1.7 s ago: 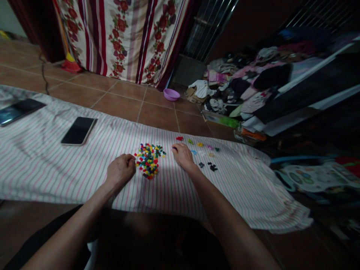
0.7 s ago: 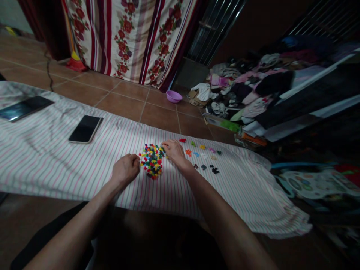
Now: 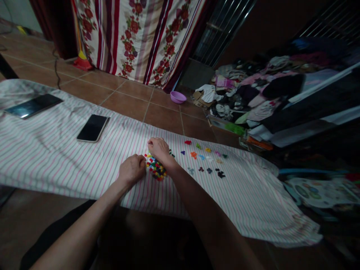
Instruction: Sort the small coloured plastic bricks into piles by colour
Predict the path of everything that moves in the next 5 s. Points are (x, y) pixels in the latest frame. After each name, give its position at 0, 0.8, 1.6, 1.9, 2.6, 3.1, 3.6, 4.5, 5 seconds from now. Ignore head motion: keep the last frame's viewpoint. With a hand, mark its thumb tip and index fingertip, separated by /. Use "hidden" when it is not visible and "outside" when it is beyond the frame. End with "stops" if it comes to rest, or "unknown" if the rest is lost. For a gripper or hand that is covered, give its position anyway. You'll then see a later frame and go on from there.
small dark purple brick: (149, 143) (181, 147) (185, 153) stops
right hand: (151, 144)/(148, 145) (182, 148)/(179, 146) (187, 153)/(183, 152) (187, 152)/(183, 150) (156, 151)/(152, 151) (153, 148)/(152, 150) (149, 148)/(151, 149) (154, 150)/(152, 150) (157, 150)/(153, 148)

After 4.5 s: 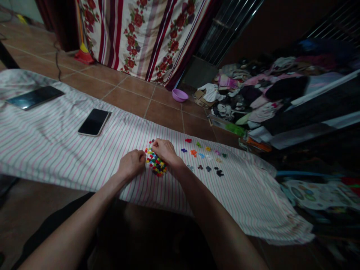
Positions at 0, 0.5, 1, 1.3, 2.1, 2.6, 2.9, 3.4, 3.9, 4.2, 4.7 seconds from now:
small dark purple brick: (152, 145) (155, 144) (184, 145) (186, 148) (183, 150) (182, 149) (183, 149) (183, 149) hidden hidden hidden
right hand: (155, 147)/(153, 146) (157, 146)/(153, 145) (184, 146)/(181, 143) (189, 148)/(183, 146) (185, 152)/(180, 147) (182, 151)/(180, 150) (184, 152)/(180, 149) (184, 151)/(180, 149) (177, 146)/(174, 145) (160, 145)/(157, 146) (156, 144)/(155, 145)

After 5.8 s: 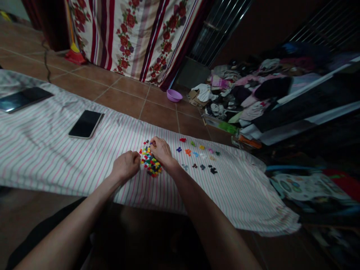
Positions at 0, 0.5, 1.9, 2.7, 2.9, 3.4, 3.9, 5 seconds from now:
small dark purple brick: (151, 143) (174, 142) (177, 150) stops
right hand: (153, 145)/(150, 144) (175, 144)/(172, 142) (177, 151)/(176, 147) (177, 151)/(174, 146) (177, 151)/(175, 144) (175, 151)/(176, 143) (177, 153)/(175, 146) (161, 167)/(152, 163)

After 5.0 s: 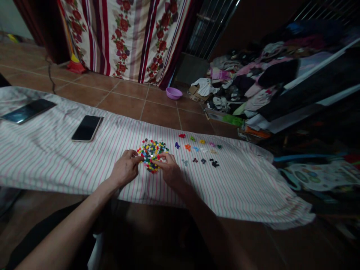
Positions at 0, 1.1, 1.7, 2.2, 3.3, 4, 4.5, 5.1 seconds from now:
small dark purple brick: hidden hidden (155, 165) (159, 162) (169, 158) (177, 155) (178, 155) (185, 155)
left hand: (137, 161)/(144, 159) (139, 159)/(144, 157) (137, 160)/(145, 156) (137, 166)/(149, 164) (147, 154)/(150, 150) (154, 154)/(155, 147) (154, 156)/(156, 152) (139, 150)/(142, 149)
right hand: (160, 164)/(151, 160) (159, 168)/(154, 167) (156, 167)/(154, 166) (161, 165)/(158, 164) (169, 160)/(166, 159) (178, 157)/(175, 155) (180, 158)/(175, 156) (187, 157)/(185, 156)

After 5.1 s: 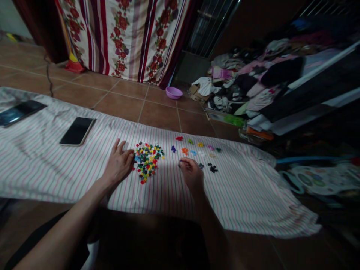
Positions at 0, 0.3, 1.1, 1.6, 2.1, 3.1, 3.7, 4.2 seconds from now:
small dark purple brick: (181, 160) (181, 156) (175, 146) (172, 149) hidden hidden hidden hidden
left hand: (131, 155)/(136, 153) (129, 155)/(132, 155) (123, 155)/(131, 154) (128, 163)/(138, 161) (124, 161)/(134, 160) (128, 160)/(135, 159) (134, 163)/(135, 163) (134, 164)/(137, 163)
right hand: (182, 163)/(181, 161) (183, 159)/(181, 157) (179, 147)/(173, 146) (164, 167)/(157, 164) (157, 172)/(149, 169) (151, 167)/(143, 163) (146, 162)/(140, 158) (143, 165)/(138, 163)

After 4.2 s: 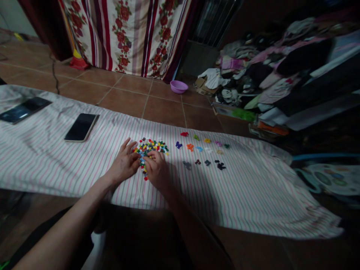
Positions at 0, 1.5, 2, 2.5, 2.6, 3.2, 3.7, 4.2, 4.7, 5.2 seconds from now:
left hand: (137, 160)/(140, 159) (130, 155)/(136, 155) (126, 155)/(129, 153) (127, 156)/(131, 153) (127, 156)/(131, 153) (128, 157)/(131, 152) (129, 157)/(127, 146) (128, 156)/(127, 146) (128, 157)/(127, 146) (126, 164)/(122, 152)
right hand: (147, 161)/(141, 159) (152, 164)/(144, 163) (144, 164)/(140, 165) (144, 164)/(141, 164) (144, 163)/(142, 164) (150, 159)/(146, 160) (162, 160)/(156, 159) (165, 169)/(160, 166) (167, 174)/(162, 172) (169, 172)/(163, 170)

